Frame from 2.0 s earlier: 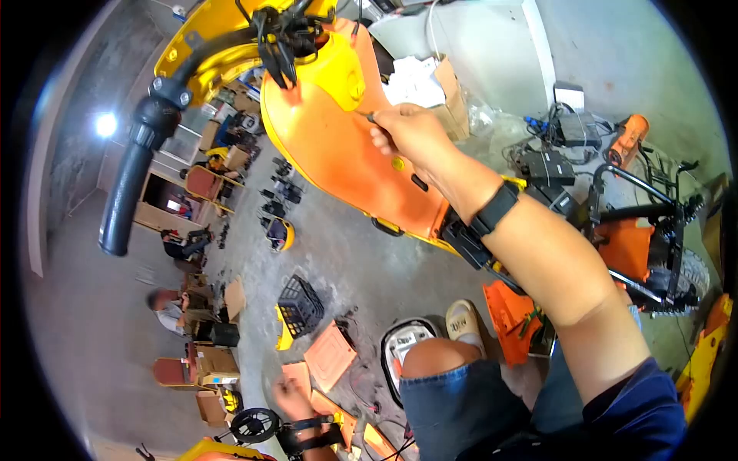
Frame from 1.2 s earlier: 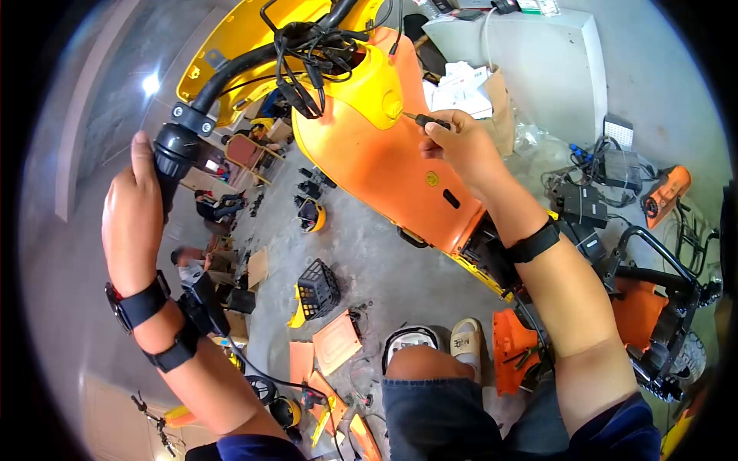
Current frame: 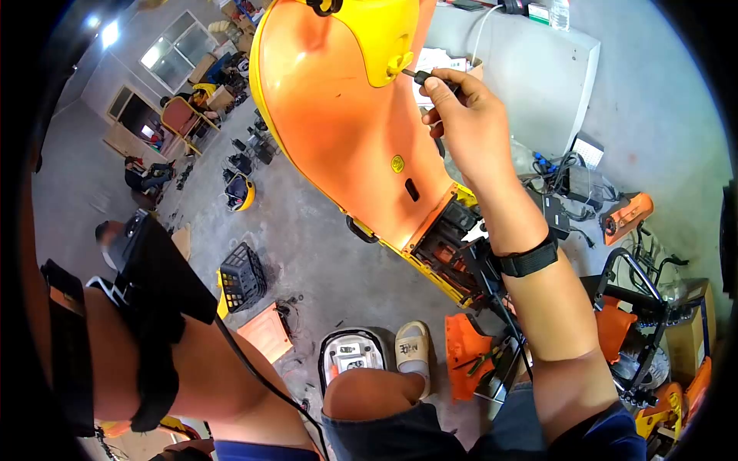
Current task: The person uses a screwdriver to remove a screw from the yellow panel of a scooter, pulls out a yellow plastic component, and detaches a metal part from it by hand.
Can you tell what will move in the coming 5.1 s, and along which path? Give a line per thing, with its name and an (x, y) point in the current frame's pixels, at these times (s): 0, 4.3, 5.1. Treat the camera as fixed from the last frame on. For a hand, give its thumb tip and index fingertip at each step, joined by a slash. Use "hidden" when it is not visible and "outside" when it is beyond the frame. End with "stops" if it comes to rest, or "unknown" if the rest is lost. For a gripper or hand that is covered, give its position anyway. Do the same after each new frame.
right hand: (429, 80)/(429, 76) (451, 65)/(425, 69) (428, 90)/(434, 75)

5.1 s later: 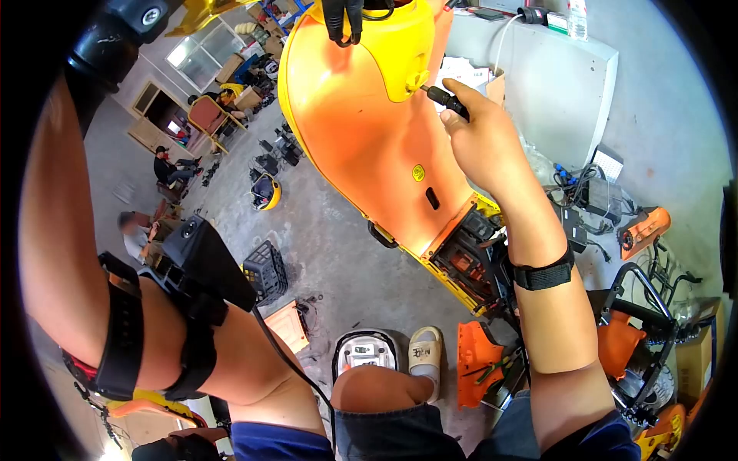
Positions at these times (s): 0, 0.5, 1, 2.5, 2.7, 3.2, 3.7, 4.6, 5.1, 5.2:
black-handled screwdriver: (444, 99) (438, 96) (441, 105) (434, 114) (436, 113) (447, 100) (434, 95) (437, 99) (438, 108) (436, 105)
right hand: (442, 107)/(450, 91) (443, 105)/(443, 84) (454, 87)/(435, 91) (440, 96)/(421, 111) (431, 115)/(428, 125) (455, 97)/(445, 111) (446, 96)/(434, 115) (441, 90)/(431, 107) (439, 97)/(428, 107) (441, 99)/(427, 111)

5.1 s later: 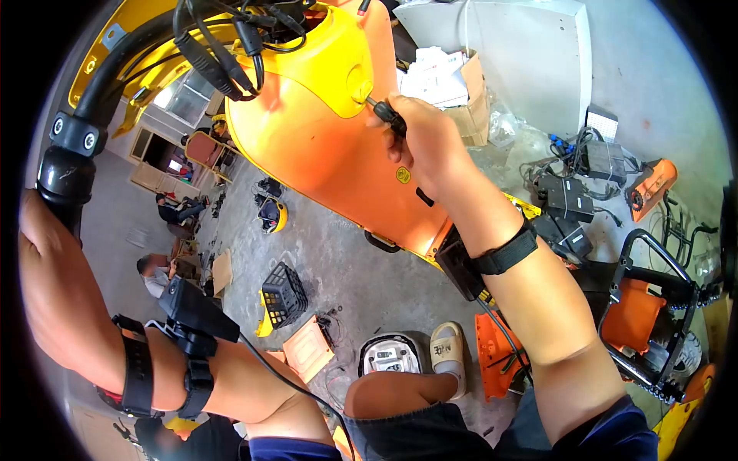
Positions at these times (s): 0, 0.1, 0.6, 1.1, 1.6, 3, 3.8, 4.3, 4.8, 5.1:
black-handled screwdriver: (387, 114) (384, 111) (387, 106) (382, 101) (386, 121) (393, 97) (397, 101) (384, 106) (394, 108) (388, 106)
left hand: (45, 206)/(38, 210) (43, 198)/(39, 211) (45, 189)/(39, 209) (42, 189)/(39, 212) (37, 187)/(39, 216) unknown
right hand: (386, 103)/(378, 115) (388, 104)/(377, 119) (385, 103)/(381, 94) (392, 99)/(381, 86) (384, 106)/(370, 104) (401, 94)/(384, 81) (394, 103)/(386, 88) (388, 105)/(386, 104) (382, 103)/(378, 87) (382, 106)/(380, 96)

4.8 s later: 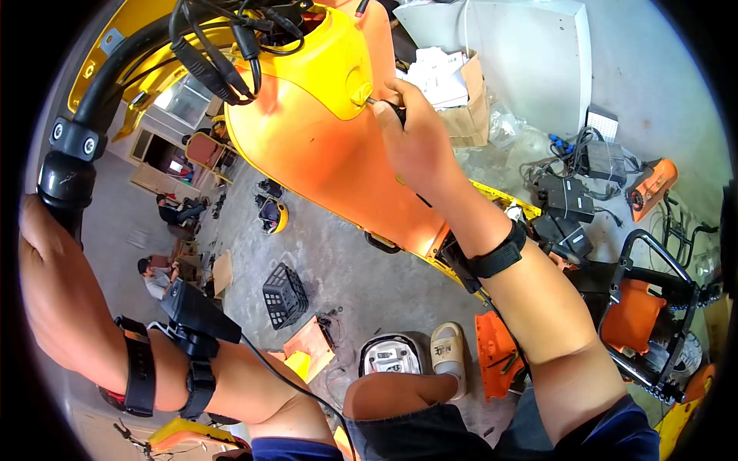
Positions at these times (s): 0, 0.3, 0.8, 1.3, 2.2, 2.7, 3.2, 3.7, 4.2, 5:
black-handled screwdriver: (393, 109) (387, 107) (385, 108) (376, 103) (384, 104) (390, 99) (387, 101) (385, 104) (386, 107) (380, 99)

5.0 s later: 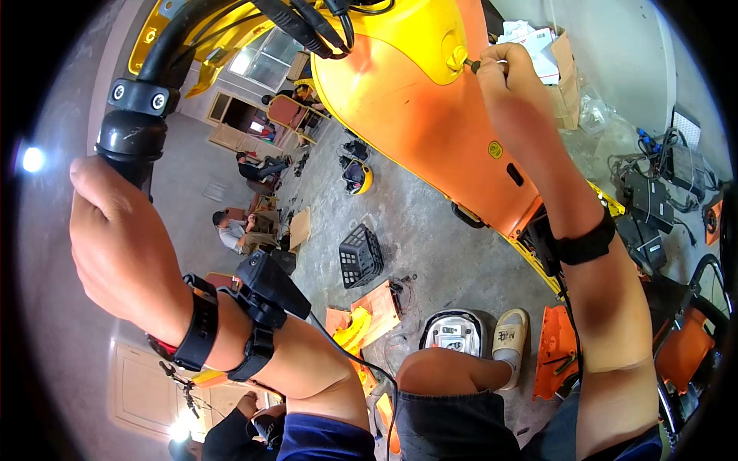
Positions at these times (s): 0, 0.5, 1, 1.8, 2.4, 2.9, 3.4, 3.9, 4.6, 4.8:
black-handled screwdriver: (477, 67) (480, 73) (484, 66) (489, 74) (489, 68) (478, 69) (493, 72) (490, 73) (490, 73) (487, 79)
right hand: (482, 60)/(486, 57) (485, 78)/(482, 55) (484, 66)/(485, 49) (489, 72)/(493, 57) (493, 74)/(490, 54) (487, 76)/(490, 71) (483, 69)/(490, 55) (483, 70)/(489, 55) (483, 66)/(491, 49) (480, 77)/(487, 65)

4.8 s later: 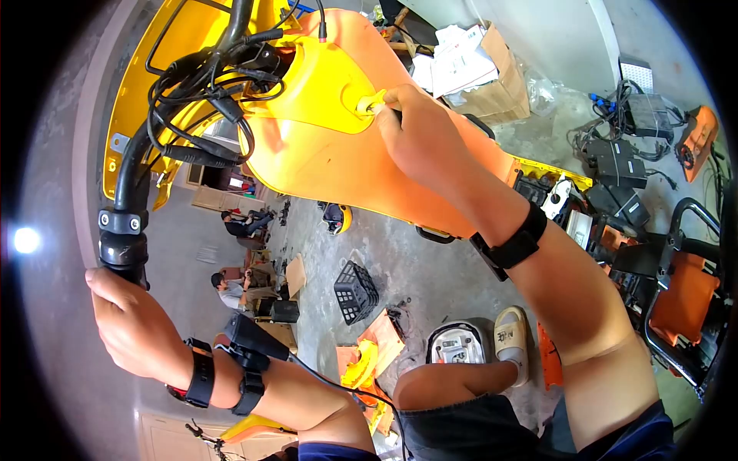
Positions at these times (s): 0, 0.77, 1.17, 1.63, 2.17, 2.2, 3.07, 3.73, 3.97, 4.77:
black-handled screwdriver: (393, 114) (385, 118) (388, 115) (389, 117) (391, 124) (392, 125) (375, 196) (493, 415) (529, 384) (550, 337)
small yellow plastic hook: (370, 104) (365, 109) (365, 109) (368, 109) (371, 113) (372, 112) (333, 203) (429, 407) (467, 393) (515, 318)
left hand: (93, 262)/(114, 272) (93, 262)/(111, 270) (93, 263)/(111, 271) (93, 262)/(110, 272) (93, 263)/(111, 272) (93, 263)/(110, 272) (112, 262)/(116, 274) (272, 420)/(215, 392) (471, 395)/(439, 352) (525, 319)/(519, 272)
right hand: (386, 115)/(391, 100) (383, 121)/(386, 112) (394, 113)/(382, 91) (380, 117)/(386, 94) (376, 126)/(385, 109) (377, 125)/(385, 108) (345, 207)/(348, 171) (450, 395)/(449, 349) (510, 356)/(501, 331) (538, 300)/(533, 295)

